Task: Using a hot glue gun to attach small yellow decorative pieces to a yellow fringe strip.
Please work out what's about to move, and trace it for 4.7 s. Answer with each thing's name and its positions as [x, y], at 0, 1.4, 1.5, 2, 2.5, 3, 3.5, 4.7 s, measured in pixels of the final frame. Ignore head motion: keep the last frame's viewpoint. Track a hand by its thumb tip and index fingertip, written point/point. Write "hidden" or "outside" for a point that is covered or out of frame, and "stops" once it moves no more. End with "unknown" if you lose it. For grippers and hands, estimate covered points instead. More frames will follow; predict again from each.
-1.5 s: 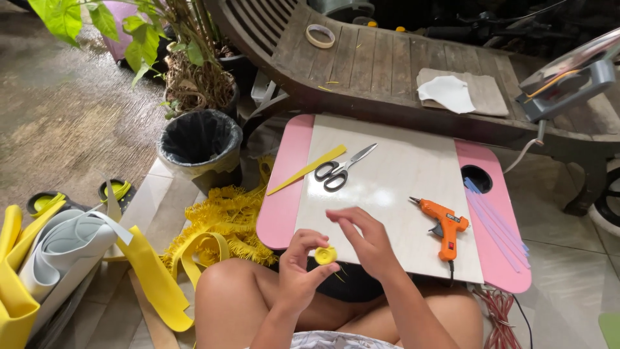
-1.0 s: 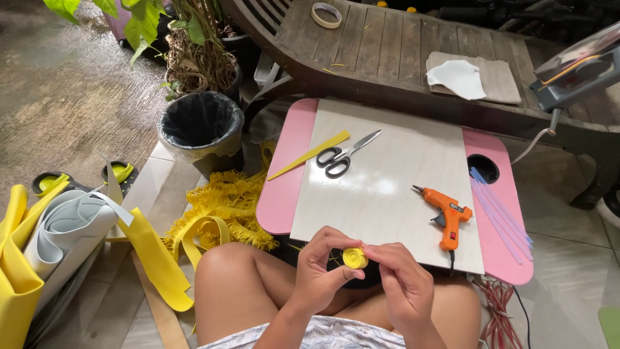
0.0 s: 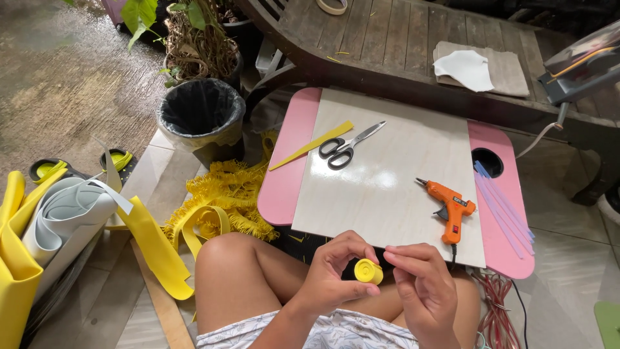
small rolled yellow foam coil: [367, 271] [325, 245] [310, 238] [275, 226] [226, 223] [319, 230] [351, 237] [359, 244]
left hand: [379, 292]/[374, 264] [334, 263]/[325, 238] [319, 252]/[310, 231] [278, 238]/[271, 216] [234, 227]/[217, 214] [331, 237]/[317, 222] [349, 239]/[350, 230] [358, 244]/[348, 220]
right hand: [396, 276]/[388, 261] [407, 257]/[424, 266] [401, 266]/[406, 273] [420, 263]/[405, 283] [233, 162]/[215, 119] [327, 236]/[327, 212] [356, 241]/[351, 228] [354, 256]/[355, 231]

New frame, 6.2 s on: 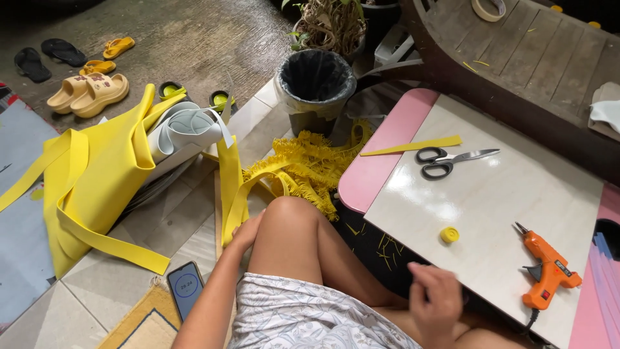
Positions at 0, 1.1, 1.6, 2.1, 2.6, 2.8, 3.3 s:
long yellow fringe strip: [298, 168] [298, 168] [306, 167] [302, 163] [230, 150] [350, 166] [446, 237]
long plain yellow foam strip: [240, 201] [177, 201] [423, 213] stops
left hand: [264, 211]/[263, 223] [256, 187]/[254, 180] [278, 177]/[275, 179] [279, 178]/[269, 175] [243, 137]/[242, 117] [349, 194]/[342, 168] [473, 254]/[469, 230]
right hand: [418, 280]/[413, 266] [369, 291]/[368, 280] [371, 292]/[369, 281] [375, 294]/[373, 283] [380, 296]/[380, 287] [385, 298]/[383, 288] [498, 316]/[491, 287]

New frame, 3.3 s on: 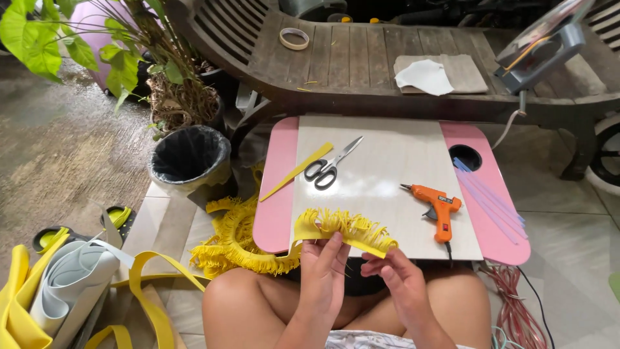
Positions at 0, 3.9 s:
long yellow fringe strip: [334, 229] [309, 291]
left hand: [337, 237]/[328, 220] [306, 315]/[306, 296]
right hand: [385, 268]/[373, 249] [439, 297]/[433, 275]

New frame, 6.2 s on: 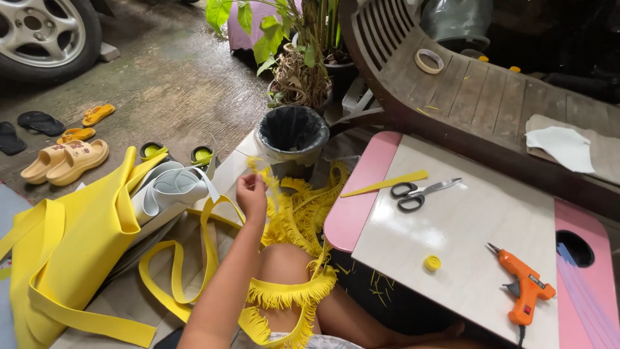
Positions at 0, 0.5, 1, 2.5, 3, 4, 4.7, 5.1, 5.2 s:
small rolled yellow foam coil: [432, 263] [432, 263] [432, 263] [437, 270] [439, 271] [434, 275] [441, 287] [441, 309] [440, 311]
short yellow fringe strip: [265, 178] [429, 279] outside [478, 293] [479, 290] [469, 278] [481, 290] [497, 309] [496, 309]
left hand: [257, 176]/[254, 178] [400, 272]/[397, 251] [440, 341]/[442, 334] [458, 274]/[456, 224] [449, 276]/[450, 231] [442, 315]/[425, 254] [435, 284]/[435, 267] [449, 295]/[456, 288] [447, 300]/[455, 290]

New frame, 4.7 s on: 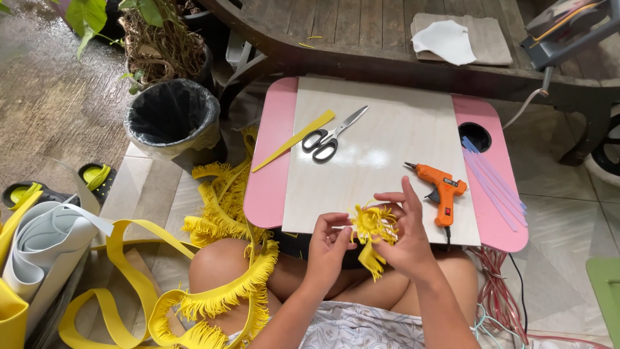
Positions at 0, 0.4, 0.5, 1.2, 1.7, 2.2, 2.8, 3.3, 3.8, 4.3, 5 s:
small rolled yellow foam coil: [368, 221] [372, 241] [372, 243] [368, 245] [354, 235] [355, 246] [352, 255] [335, 243] [344, 249] stops
orange hot glue gun: [444, 185] [444, 185] [444, 185] [444, 185] [444, 185] [444, 185] [444, 185] [441, 184] [465, 209] [436, 259] [429, 262]
short yellow fringe strip: [377, 233] [385, 253] [384, 254] [384, 247] [371, 237] [372, 227] [381, 198] [383, 191] stops
left hand: [349, 232]/[345, 216] [358, 243]/[365, 231] [358, 247]/[365, 232] [359, 258]/[356, 233] [335, 228]/[357, 228] [342, 241]/[358, 231] [336, 241]/[357, 248] [342, 257]/[336, 232] [347, 259]/[350, 240] stops
right hand: [375, 241]/[404, 178] [383, 265]/[414, 208] [384, 267]/[415, 209] [386, 261]/[427, 201] [378, 253]/[392, 197] [387, 234]/[394, 202] [393, 208]/[399, 188] [432, 207]/[456, 200] [463, 229]/[459, 212] [430, 277]/[429, 236] [423, 277]/[427, 242]

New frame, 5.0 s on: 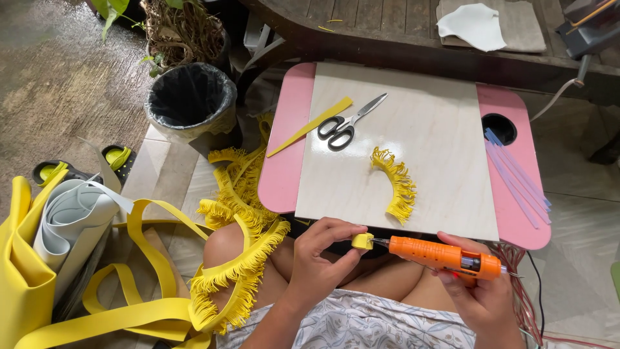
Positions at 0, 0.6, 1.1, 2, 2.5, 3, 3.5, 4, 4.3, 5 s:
small rolled yellow foam coil: [362, 241] [360, 242] [359, 241] [362, 244] [357, 240] [359, 240] [358, 238] [333, 239] [335, 239] [342, 202]
orange hot glue gun: [446, 259] [444, 260] [448, 257] [448, 261] [435, 262] [470, 173] [467, 177] [464, 181] stops
short yellow fringe strip: [399, 182] [399, 182] [399, 182] [399, 182] [399, 182] [399, 182] [399, 182] [387, 185] [382, 209] [366, 217]
left hand: [360, 253]/[364, 229] [360, 253]/[363, 232] [361, 253]/[357, 231] [363, 252]/[362, 235] [358, 250]/[356, 234] [362, 251]/[357, 234] [360, 250]/[357, 232] [333, 250]/[329, 230] [337, 250]/[330, 230] [341, 203]/[341, 197]
right hand: [439, 273]/[445, 238] [438, 276]/[442, 239] [442, 274]/[446, 235] [442, 276]/[444, 239] [433, 282]/[437, 242] [470, 188]/[485, 189] [468, 186]/[488, 191] [375, 174]/[385, 165] [374, 190]/[386, 166] [366, 194]/[376, 175]

